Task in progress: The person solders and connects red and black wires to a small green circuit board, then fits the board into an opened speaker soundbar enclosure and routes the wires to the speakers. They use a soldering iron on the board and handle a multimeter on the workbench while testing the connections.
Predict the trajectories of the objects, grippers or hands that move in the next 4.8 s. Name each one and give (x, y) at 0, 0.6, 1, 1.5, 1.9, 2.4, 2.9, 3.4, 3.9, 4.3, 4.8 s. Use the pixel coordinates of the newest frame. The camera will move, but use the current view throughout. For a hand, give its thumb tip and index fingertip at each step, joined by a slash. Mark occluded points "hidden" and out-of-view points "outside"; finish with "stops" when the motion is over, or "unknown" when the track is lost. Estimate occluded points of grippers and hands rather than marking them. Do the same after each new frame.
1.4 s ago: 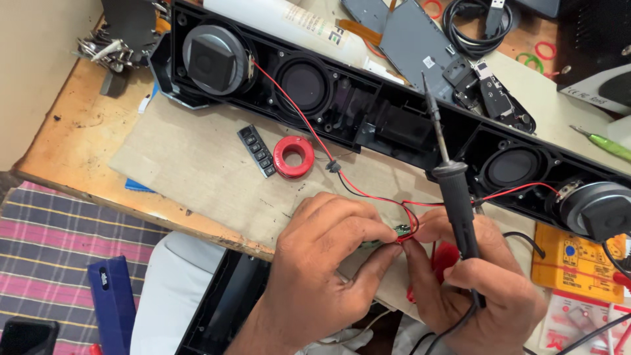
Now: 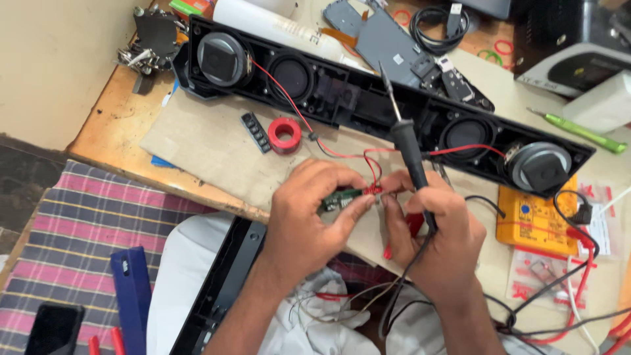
black soldering iron: (409, 153) (416, 155) (365, 132) (374, 126) (373, 132) outside outside outside hidden hidden hidden
small green circuit board: (342, 199) (354, 193) (339, 184) (342, 180) (341, 181) (343, 184) (348, 178) (352, 183) (344, 184) (348, 180) (350, 175)
red cylindrical battery: (411, 225) (411, 225) (411, 225) (411, 225) (411, 225) (411, 225) (411, 225) (411, 225) (411, 225) (398, 230) (408, 196)
left hand: (369, 200)/(359, 183) (362, 203)/(358, 167) (353, 183)/(328, 149) (355, 180)/(332, 158) (355, 181)/(332, 162) (359, 188)/(357, 166) (362, 193)/(357, 163) (366, 198)/(359, 165) (341, 208)/(349, 164) (342, 196)/(342, 158) (339, 188)/(338, 162)
right hand: (385, 199)/(417, 198) (397, 197)/(419, 202) (379, 183)/(380, 175) (382, 168)/(392, 166) (378, 170)/(392, 170) outside outside outside outside (394, 259)/(406, 221) (399, 225)/(420, 193)

